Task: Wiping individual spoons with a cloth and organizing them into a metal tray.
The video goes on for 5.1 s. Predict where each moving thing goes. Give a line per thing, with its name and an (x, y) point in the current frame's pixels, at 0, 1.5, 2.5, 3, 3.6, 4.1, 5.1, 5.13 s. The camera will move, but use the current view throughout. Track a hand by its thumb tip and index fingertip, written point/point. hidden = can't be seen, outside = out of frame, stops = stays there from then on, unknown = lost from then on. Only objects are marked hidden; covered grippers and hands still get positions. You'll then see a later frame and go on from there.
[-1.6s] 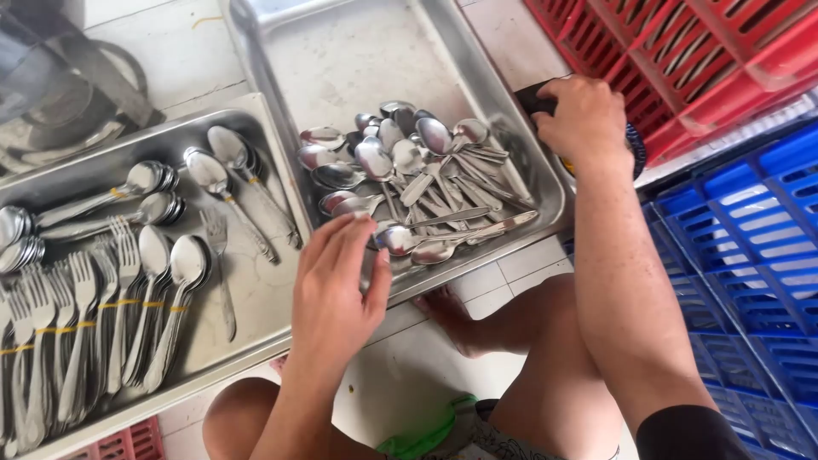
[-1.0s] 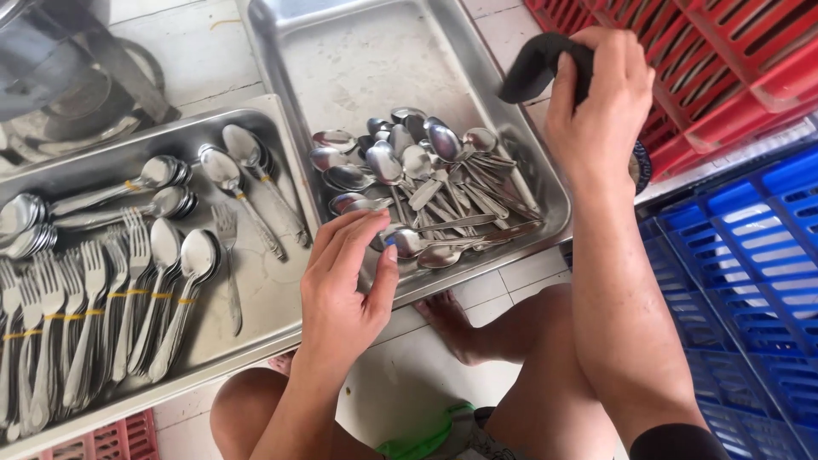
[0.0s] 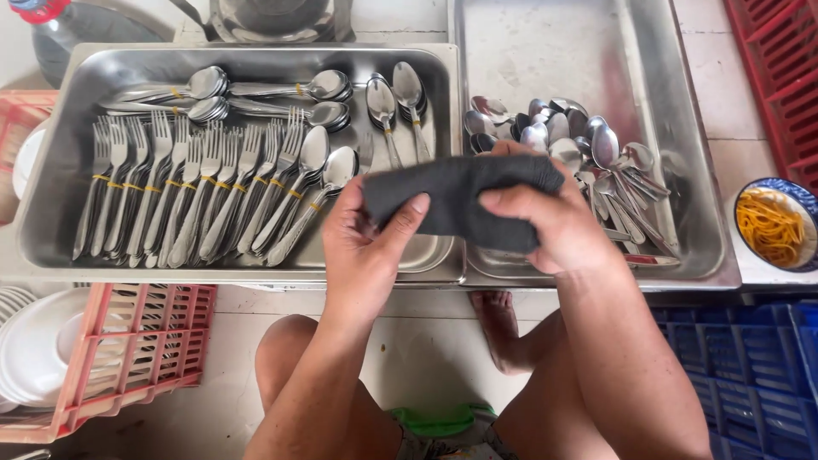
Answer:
dark grey cloth: (463, 198) (614, 145) (480, 169) (479, 146) (483, 150) (505, 163) (506, 171) (506, 173)
steel spoon: hidden (554, 206) (500, 210) (489, 206) (474, 210) (481, 213) (490, 223) (491, 223)
left hand: (425, 201)/(403, 182) (508, 180)/(505, 185) (434, 181)/(438, 169) (490, 256)/(494, 253) (460, 256)/(475, 253) (468, 248)/(483, 253) (462, 234)/(470, 280) (463, 235)/(471, 281)
right hand: (484, 201)/(491, 180) (645, 143)/(618, 112) (490, 161)/(483, 151) (512, 132)/(510, 118) (502, 147)/(505, 114) (530, 156)/(525, 139) (528, 177)/(532, 153) (532, 176)/(533, 154)

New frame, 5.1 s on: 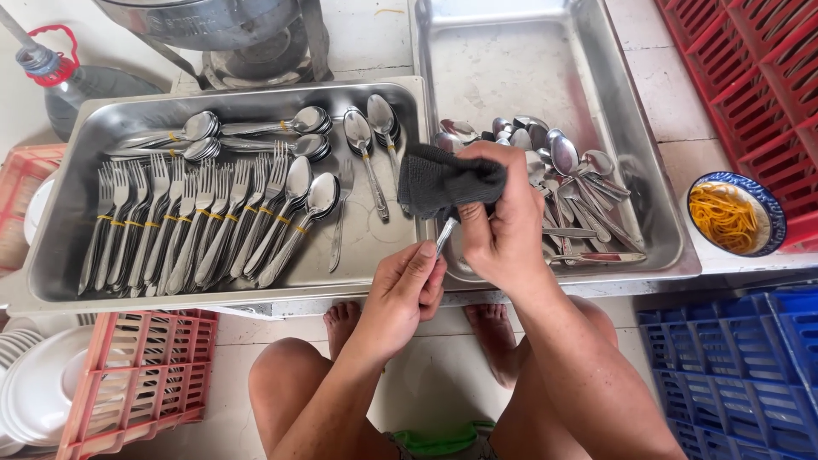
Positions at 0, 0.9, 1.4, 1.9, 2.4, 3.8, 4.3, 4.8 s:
dark grey cloth: (447, 180) (500, 149) (471, 183) (436, 205) (448, 191) (457, 179) (452, 201) (440, 201)
steel spoon: (449, 227) (425, 213) (411, 213) (434, 217) (463, 215) (468, 212) (464, 217) (445, 220)
left hand: (427, 241)/(438, 283) (405, 244)/(417, 262) (393, 231)/(405, 256) (418, 247)/(434, 272) (435, 260)/(422, 290) (442, 261)/(416, 292) (439, 263)/(424, 293) (428, 260)/(419, 296)
right hand: (469, 181)/(468, 163) (548, 187)/(503, 152) (511, 197)/(479, 166) (474, 201)/(454, 169) (472, 159)/(458, 148) (488, 147)/(455, 156) (465, 174)/(465, 181) (453, 188)/(449, 170)

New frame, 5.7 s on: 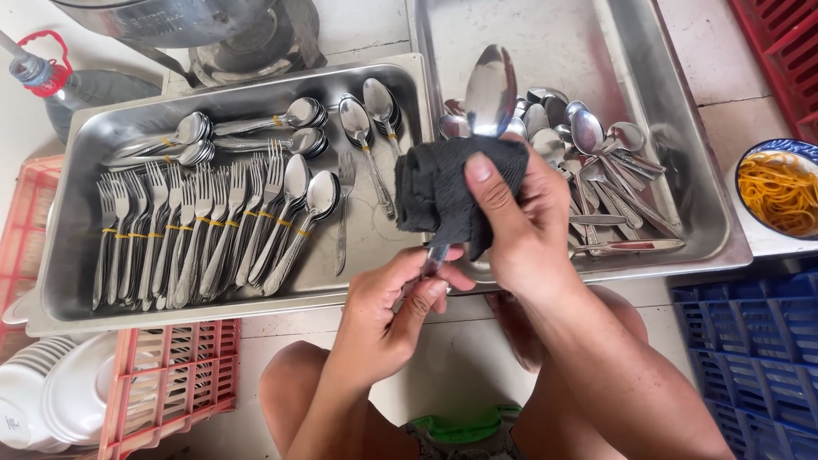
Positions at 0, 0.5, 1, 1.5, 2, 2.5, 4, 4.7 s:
dark grey cloth: (454, 189) (450, 203) (394, 260) (393, 330) (436, 223) (429, 236) (458, 179) (475, 174)
steel spoon: (465, 172) (460, 175) (408, 153) (331, 246) (269, 216) (404, 223) (447, 229) (464, 230)
left hand: (436, 282)/(455, 256) (441, 281)/(436, 269) (402, 258)/(377, 259) (359, 284)/(393, 268) (298, 263)/(319, 250) (394, 259)/(407, 244) (436, 272)/(441, 280) (453, 283)/(458, 290)
right hand: (477, 161)/(464, 166) (469, 155)/(454, 173) (399, 228)/(390, 238) (390, 301)/(361, 293) (480, 218)/(440, 185) (462, 231)/(448, 153) (462, 163)/(480, 141) (498, 153)/(498, 155)

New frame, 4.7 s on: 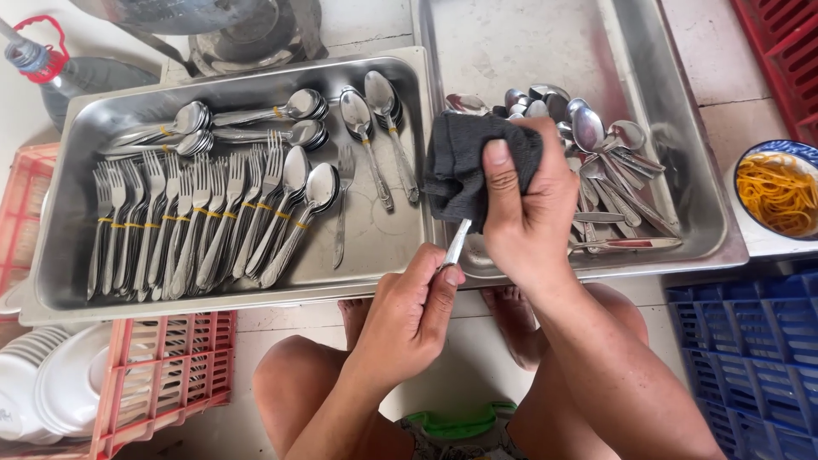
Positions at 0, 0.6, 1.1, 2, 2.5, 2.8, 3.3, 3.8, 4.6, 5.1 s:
dark grey cloth: (476, 166) (466, 175) (478, 167) (603, 110) (718, 140) (643, 131) (645, 121) (669, 116) (460, 154) (493, 139)
steel spoon: (464, 222) (459, 226) (470, 221) (358, 206) stops
steel spoon: (579, 217) (579, 217) (579, 217) (579, 217) (579, 217) (579, 217) (574, 199) (547, 180) (373, 171) (448, 151)
left hand: (452, 276)/(456, 283) (446, 269)/(457, 275) (448, 268)/(446, 279) (367, 229)/(348, 220) (373, 223)/(349, 212) (497, 229)/(501, 223) (523, 224)/(532, 217) (487, 191)/(500, 187) (438, 210)/(443, 209) (470, 236)/(478, 257)
right hand: (499, 144)/(499, 147) (474, 160)/(490, 136) (496, 150)/(505, 143) (662, 104)/(651, 64) (736, 115)/(680, 88) (732, 120)/(626, 65) (742, 120)/(643, 61) (765, 103)/(658, 53) (466, 141)/(459, 116) (492, 124)/(506, 106)

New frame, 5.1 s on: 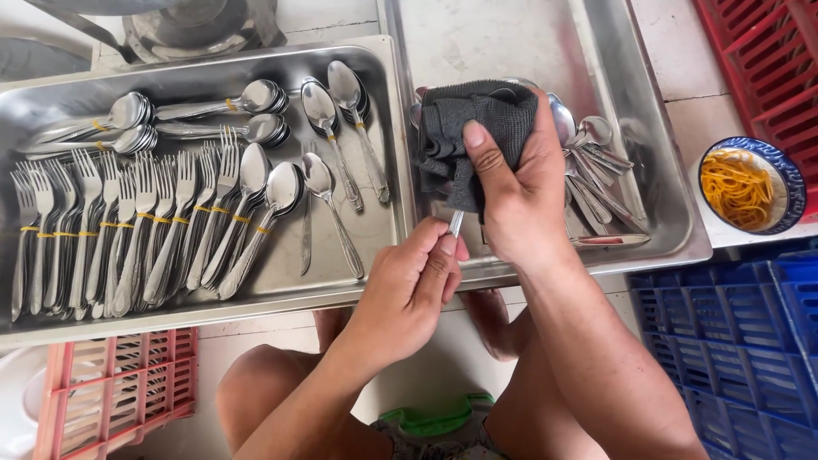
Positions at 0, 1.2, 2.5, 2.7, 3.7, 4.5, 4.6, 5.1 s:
dark grey cloth: (473, 138) (455, 179) (442, 211) (442, 213) (449, 216) (446, 207) (440, 200) (444, 184)
steel spoon: (460, 211) (404, 211) (388, 227) (387, 228) (391, 231) (389, 228) (391, 222) (390, 216)
left hand: (450, 242)/(459, 263) (374, 236)/(379, 257) (363, 237)/(369, 260) (363, 235)/(368, 258) (366, 236)/(371, 260) (362, 233)/(368, 256) (359, 232)/(366, 252) (354, 227)/(363, 248)
right hand: (473, 123)/(486, 103) (443, 169)/(452, 149) (427, 204)/(426, 191) (425, 208)/(419, 191) (432, 226)/(422, 194) (433, 197)/(426, 181) (433, 184)/(432, 179) (438, 170)/(447, 146)

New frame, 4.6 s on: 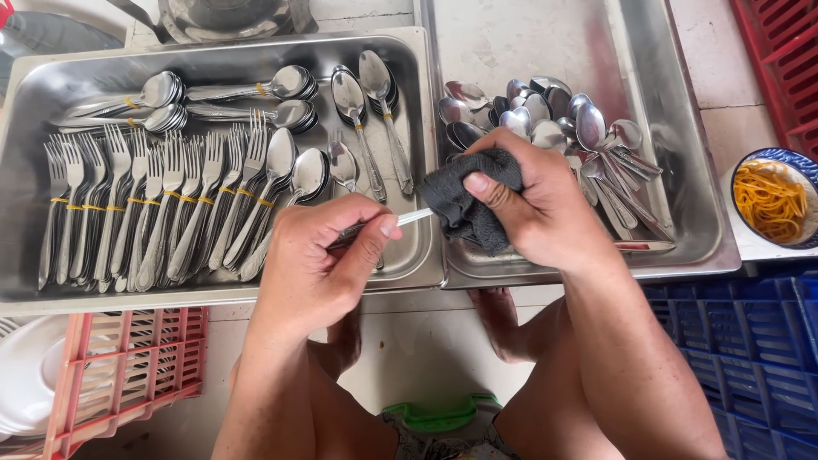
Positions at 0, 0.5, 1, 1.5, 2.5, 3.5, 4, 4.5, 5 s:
dark grey cloth: (470, 194) (477, 178) (485, 192) (606, 128) (501, 157) (491, 176) (546, 145) (530, 156) (536, 166)
steel spoon: (422, 213) (422, 206) (438, 219) (484, 192) (456, 192) (464, 182) (485, 197) (473, 197) (475, 196)
left hand: (390, 221)/(395, 242) (386, 216)/(392, 237) (392, 224)/(410, 269) (414, 230)/(423, 233) (423, 223)/(421, 227) (427, 229)/(429, 236) (410, 236)/(432, 236) (389, 237)/(419, 233) (426, 235)/(423, 251)
right hand: (465, 178)/(462, 174) (472, 164)/(481, 141) (483, 182)/(487, 157) (673, 141)/(594, 91) (492, 154)/(482, 120) (470, 180)/(506, 141) (573, 106)/(544, 99) (545, 137)/(526, 108) (555, 149)/(543, 136)

